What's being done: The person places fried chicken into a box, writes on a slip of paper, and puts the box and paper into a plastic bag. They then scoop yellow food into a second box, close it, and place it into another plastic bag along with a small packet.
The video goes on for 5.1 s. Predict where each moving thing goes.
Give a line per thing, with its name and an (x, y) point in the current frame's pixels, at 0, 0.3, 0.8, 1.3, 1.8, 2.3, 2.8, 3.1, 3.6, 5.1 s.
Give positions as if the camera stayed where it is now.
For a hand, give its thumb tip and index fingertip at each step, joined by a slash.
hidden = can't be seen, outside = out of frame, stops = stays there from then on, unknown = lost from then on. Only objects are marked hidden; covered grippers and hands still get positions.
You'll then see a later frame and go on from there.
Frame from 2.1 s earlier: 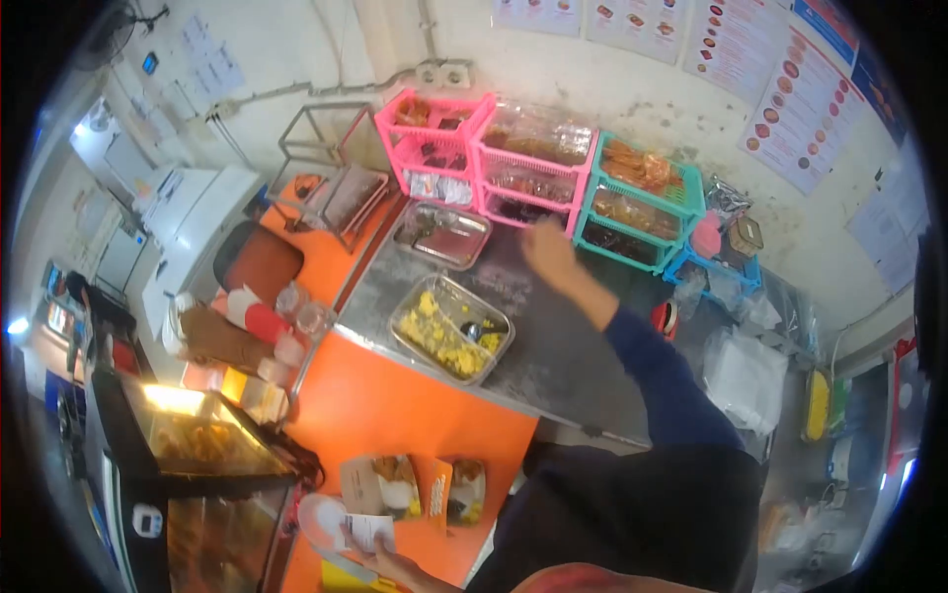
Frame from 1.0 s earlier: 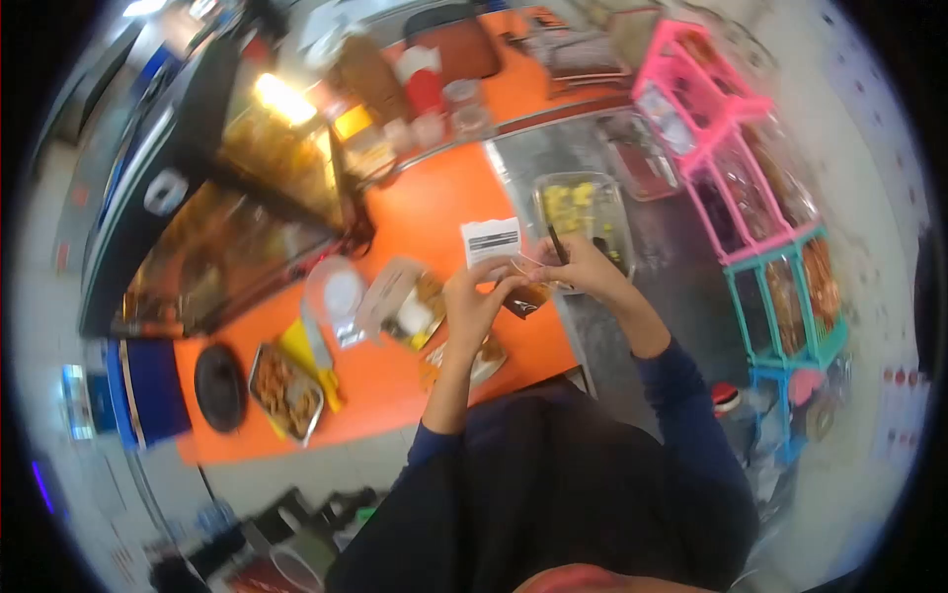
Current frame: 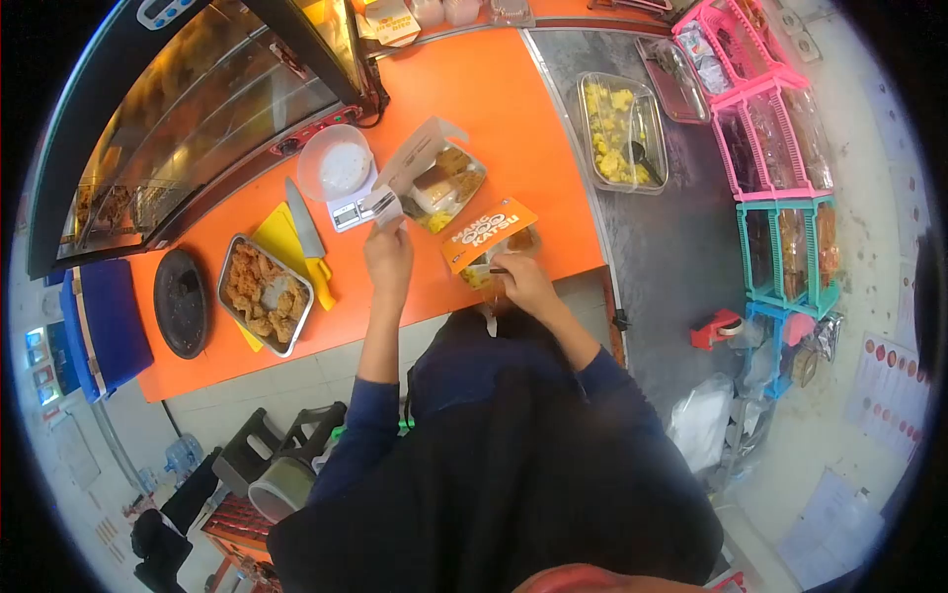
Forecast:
orange Mang Katsu takeaway box: (492, 242) (492, 242) (492, 242) (492, 242) (492, 242) (492, 242) (492, 242) (492, 242) (492, 242) (483, 272)
white paper order slip: (384, 206) (427, 177) (407, 173) (582, 187) (560, 190) stops
black pen: (499, 270) (545, 237) (497, 271) (547, 235) (585, 207) (580, 218) (589, 220) (583, 223) (591, 221) (570, 212)
left hand: (399, 226)/(404, 216) (421, 199)/(418, 196) (414, 193)/(414, 190) (603, 207)/(609, 193) (570, 203)/(548, 171) (564, 208)/(538, 175) (573, 209)/(538, 177) (569, 211)/(536, 177) (570, 210)/(538, 176) (476, 299)/(496, 247)
right hand: (505, 271)/(494, 266) (502, 241)/(495, 232) (507, 294)/(501, 288) (684, 135)/(689, 122) (596, 180)/(578, 189) (565, 187)/(567, 194) (580, 188)/(579, 193) (570, 192)/(571, 197) (577, 191)/(580, 195) (500, 295)/(494, 238)

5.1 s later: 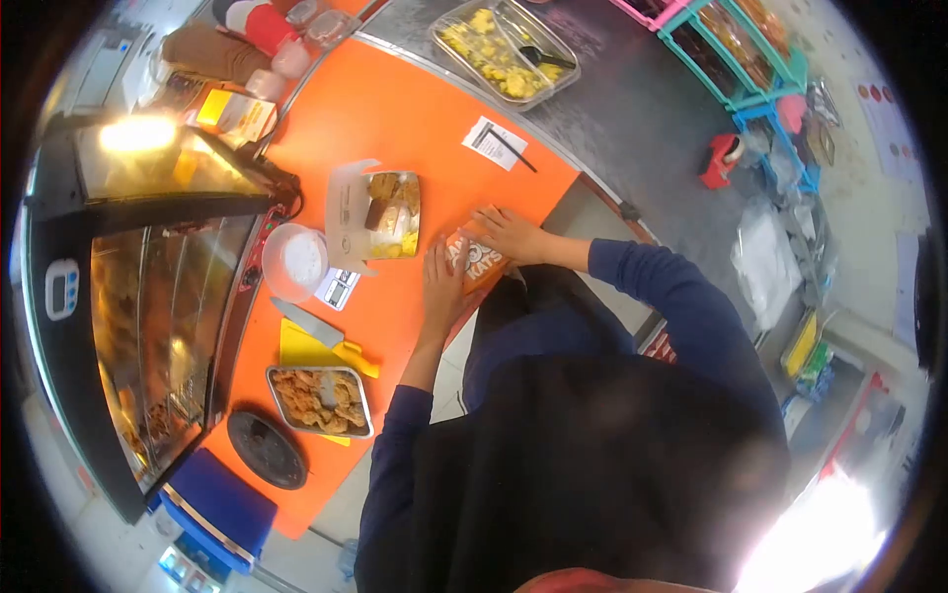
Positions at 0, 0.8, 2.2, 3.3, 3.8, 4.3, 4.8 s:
orange Mang Katsu takeaway box: (474, 261) (494, 246) (775, 399) (779, 414) (781, 409) (790, 410) (783, 350)
red and white box in a clear bag: hidden hidden (771, 484) (759, 474) (763, 487) (781, 533) hidden
left hand: (484, 287)/(466, 235) (486, 277)/(488, 226) (759, 405)/(793, 390) (765, 416)/(792, 402) (765, 412)/(795, 396) (773, 411)/(800, 398) (762, 355)/(788, 335)
right hand: (504, 268)/(460, 227) (609, 198)/(607, 181) (768, 399)/(768, 386) (750, 466)/(749, 474) (753, 481)/(754, 485) (789, 550)/(787, 550) (803, 530)/(803, 535)

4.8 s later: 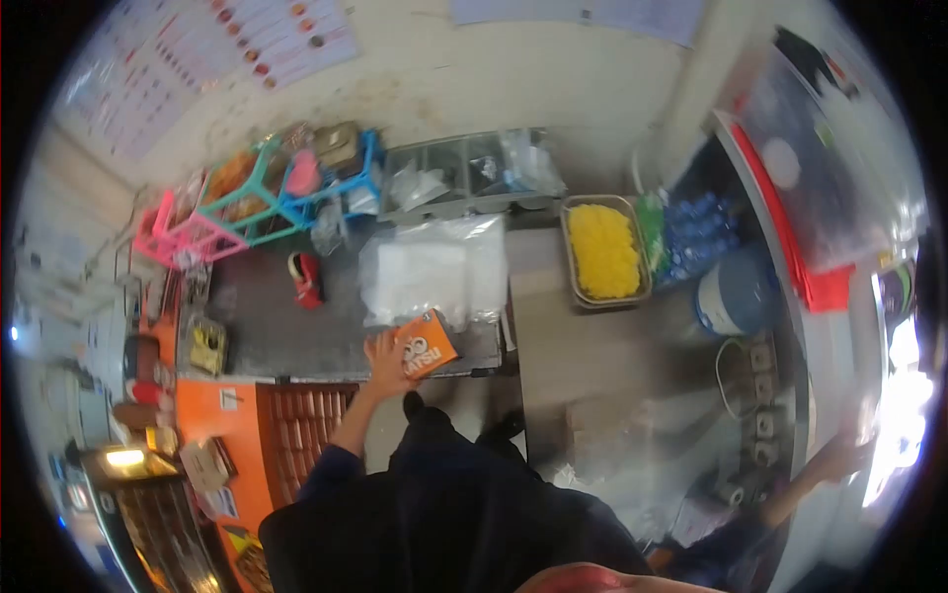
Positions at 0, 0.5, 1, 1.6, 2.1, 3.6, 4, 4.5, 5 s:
orange Mang Katsu takeaway box: (424, 345) (321, 347) (299, 346) (299, 346) (299, 346) (299, 346) (299, 346) hidden hidden
orange Mang Katsu takeaway box: (209, 463) (209, 463) (209, 463) (225, 449) (229, 445) (211, 398) (251, 332) (294, 341) (293, 345)
left hand: (417, 375)/(414, 326) (316, 365)/(318, 329) (230, 485)/(234, 488) (222, 471)/(216, 476) (221, 470)/(219, 466) (210, 405)/(189, 387) (237, 348)/(223, 309) (297, 355)/(290, 319) (227, 368)/(220, 367)
right hand: (865, 426)/(876, 429) (343, 327)/(337, 321) (295, 296)/(299, 294) (207, 383)/(215, 381) (221, 425)/(222, 409) (215, 401)/(224, 411) (270, 351)/(274, 335) (291, 289)/(295, 292) (313, 286)/(322, 295)

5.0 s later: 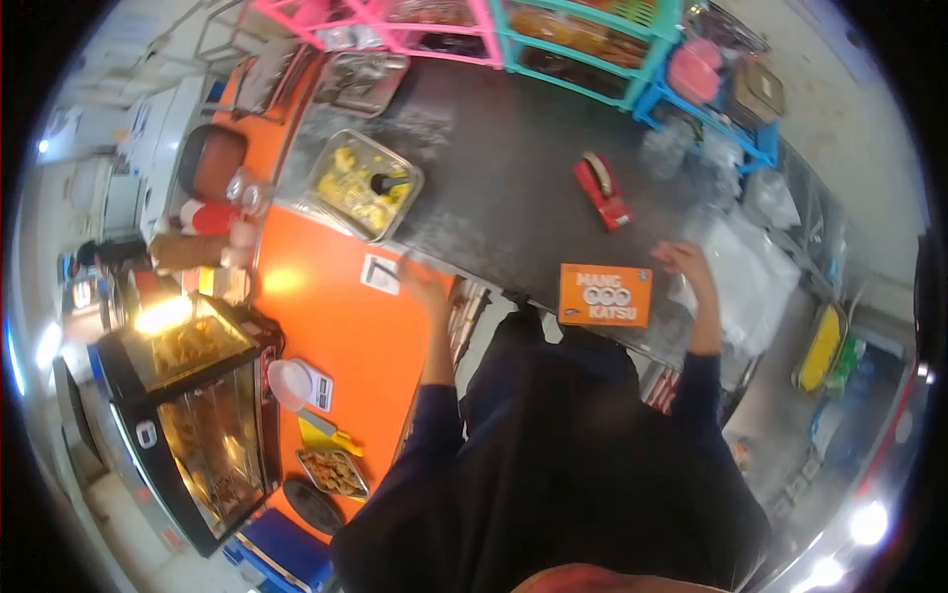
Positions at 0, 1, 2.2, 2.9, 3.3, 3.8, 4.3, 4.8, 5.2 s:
white paper order slip: (381, 273) (516, 302) (644, 304) (633, 295) stops
clear plastic carrier bag: hidden hidden hidden hidden hidden hidden (774, 410) (817, 401) (810, 433)
left hand: (429, 257)/(409, 248) (515, 305)/(518, 270) (659, 268)/(663, 261) (605, 238)/(608, 232) (695, 281)/(690, 276) (711, 279)/(710, 273) (772, 366)/(766, 361) (790, 360)/(795, 354) (810, 364)/(816, 360)
right hand: (665, 239)/(658, 247) (566, 225)/(591, 193) (639, 329)/(620, 341) (685, 321)/(684, 327) (744, 306)/(750, 294) (727, 358)/(734, 343) (770, 376)/(762, 377) (799, 392)/(809, 385) (817, 424)/(829, 421)

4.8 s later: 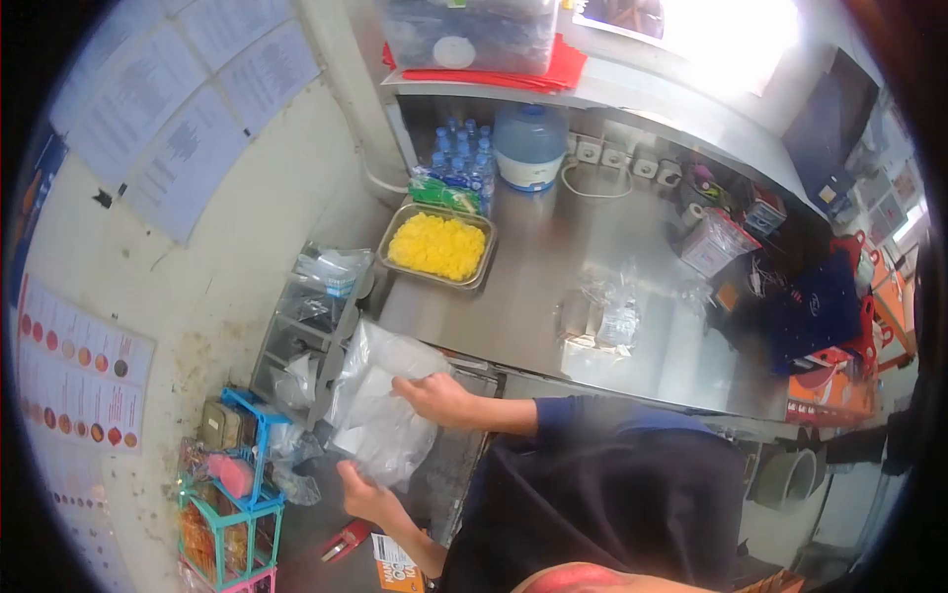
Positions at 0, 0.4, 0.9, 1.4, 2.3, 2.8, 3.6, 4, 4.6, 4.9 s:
orange Mang Katsu takeaway box: (397, 566) (397, 566) (397, 566) (397, 566) (397, 566) (397, 566) (404, 559) (397, 569) (445, 465) (441, 465)
white paper order slip: (393, 550) (393, 550) (393, 550) (393, 550) (393, 550) (393, 550) (409, 538) (398, 547) (455, 440) (448, 441)
clear plastic carrier bag: (382, 423) (416, 426) (468, 400) (443, 490) (434, 480) (433, 479) (434, 469) (434, 469) (426, 499) (433, 496)
left hand: (360, 471)/(354, 464) (350, 453)/(344, 445) (371, 418)/(366, 412) (420, 518)/(415, 510) (442, 498)/(412, 490) (439, 499)/(409, 485) (381, 574)/(388, 564) (384, 580)/(389, 567) (430, 501)/(417, 500) (439, 500)/(434, 495)
right hand: (411, 399)/(399, 386) (438, 351)/(427, 332) (453, 376)/(418, 345) (466, 411)/(456, 426) (449, 452)/(422, 458) (445, 457)/(427, 453) (372, 531)/(376, 517) (353, 543)/(370, 534) (419, 428)/(434, 438) (414, 427)/(433, 438)

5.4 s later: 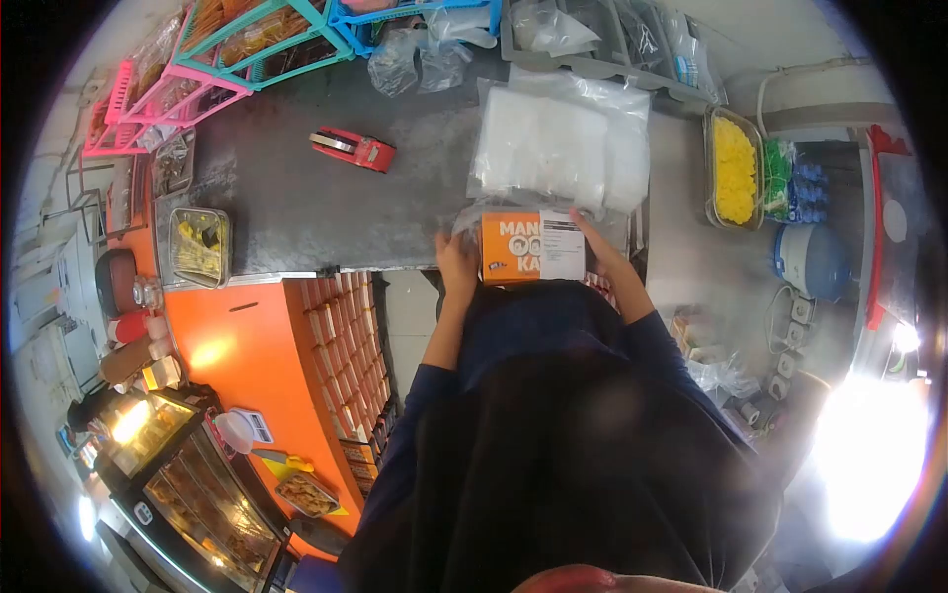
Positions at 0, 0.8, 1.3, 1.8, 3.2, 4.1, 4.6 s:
orange Mang Katsu takeaway box: (530, 246) (508, 222) (515, 237) stops
white paper order slip: (561, 245) (539, 224) (545, 233) stops
clear plastic carrier bag: (471, 230) (487, 257) (509, 217) (524, 234) stops
left hand: (466, 243)/(467, 229) (449, 205)/(456, 206) (461, 224)/(462, 224) (450, 245)/(461, 205) (479, 255)/(418, 205) (592, 105)/(570, 68) (543, 89)/(530, 60)
right hand: (574, 205)/(552, 218) (545, 209)/(552, 193) (553, 210)/(554, 199) (588, 216)/(591, 195) (583, 24)/(583, 26) unknown

